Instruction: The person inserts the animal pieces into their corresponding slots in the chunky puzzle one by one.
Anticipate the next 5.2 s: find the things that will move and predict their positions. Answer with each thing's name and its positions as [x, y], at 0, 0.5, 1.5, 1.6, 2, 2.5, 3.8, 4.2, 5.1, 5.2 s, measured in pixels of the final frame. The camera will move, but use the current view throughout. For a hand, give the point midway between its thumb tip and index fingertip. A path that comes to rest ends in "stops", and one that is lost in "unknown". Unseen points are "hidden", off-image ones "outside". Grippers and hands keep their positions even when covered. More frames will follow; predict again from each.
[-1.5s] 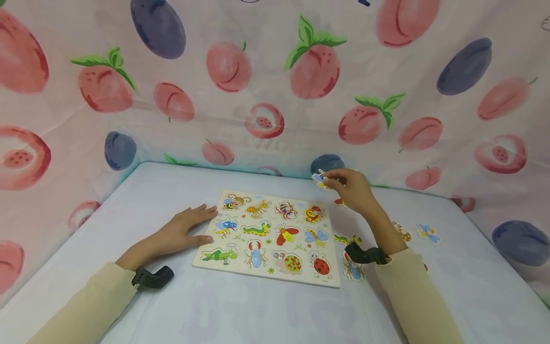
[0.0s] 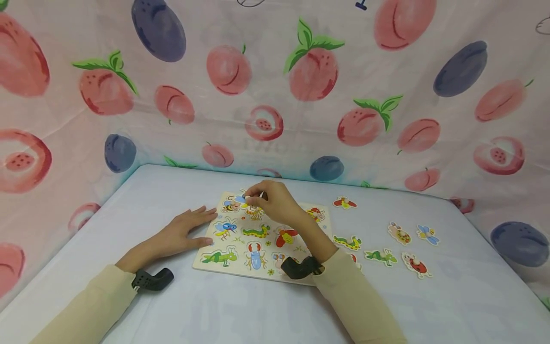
blue and yellow fly puzzle piece: [242, 200] [230, 209] [221, 228] stops
right hand: [248, 200] [234, 211] [225, 227] stops

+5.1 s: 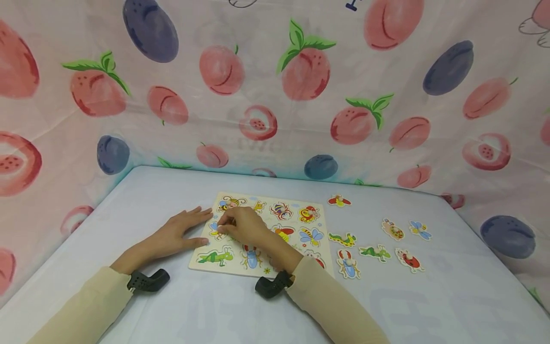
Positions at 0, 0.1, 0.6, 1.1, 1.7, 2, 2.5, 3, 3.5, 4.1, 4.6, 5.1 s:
right hand: [220, 228] [220, 228] [219, 227] [219, 228] [225, 225] [245, 217] [290, 210] [323, 221] [338, 231] [341, 238] stops

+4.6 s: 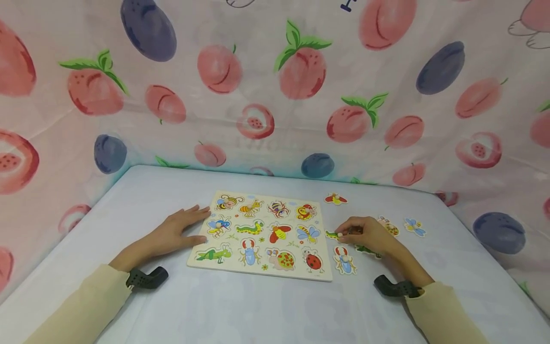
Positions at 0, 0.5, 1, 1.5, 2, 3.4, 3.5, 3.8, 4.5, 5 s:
green caterpillar puzzle piece: [338, 236] [337, 235] [336, 235] [337, 235] [337, 234] [313, 219] [310, 218] [299, 215] [276, 215] [267, 218]
right hand: [339, 236] [339, 235] [338, 235] [338, 235] [339, 233] [316, 221] [313, 220] [302, 218] [279, 218] [270, 219]

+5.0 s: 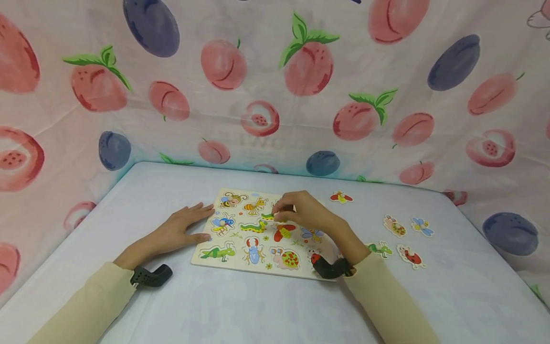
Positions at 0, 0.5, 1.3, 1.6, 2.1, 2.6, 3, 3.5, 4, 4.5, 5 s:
green caterpillar puzzle piece: [272, 218] [263, 220] [256, 229] [254, 228] stops
right hand: [275, 218] [267, 220] [260, 227] [257, 226] stops

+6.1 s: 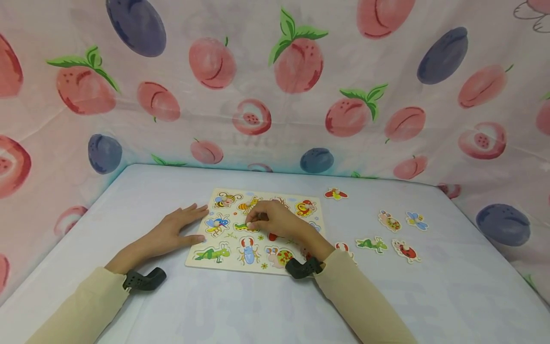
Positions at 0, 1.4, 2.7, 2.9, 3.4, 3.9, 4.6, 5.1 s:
right hand: [249, 226] [249, 225] [283, 209] [297, 206] [322, 189] [336, 184] [337, 188] [339, 191]

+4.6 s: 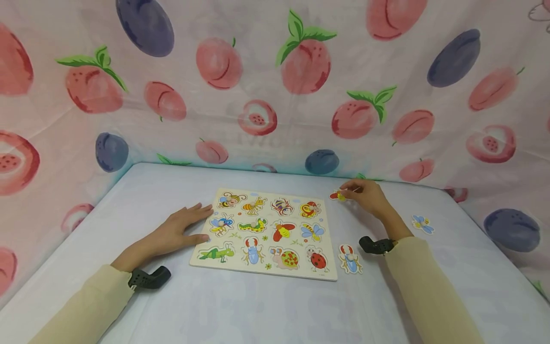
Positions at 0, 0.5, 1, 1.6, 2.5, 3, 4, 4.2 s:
red and yellow moth puzzle piece: [340, 196] [340, 196] [340, 196] [340, 195] [329, 194] [318, 198] [303, 209] [300, 211]
right hand: [342, 191] [343, 194] [342, 194] [344, 192] [332, 189] [320, 192] [303, 206] [301, 208]

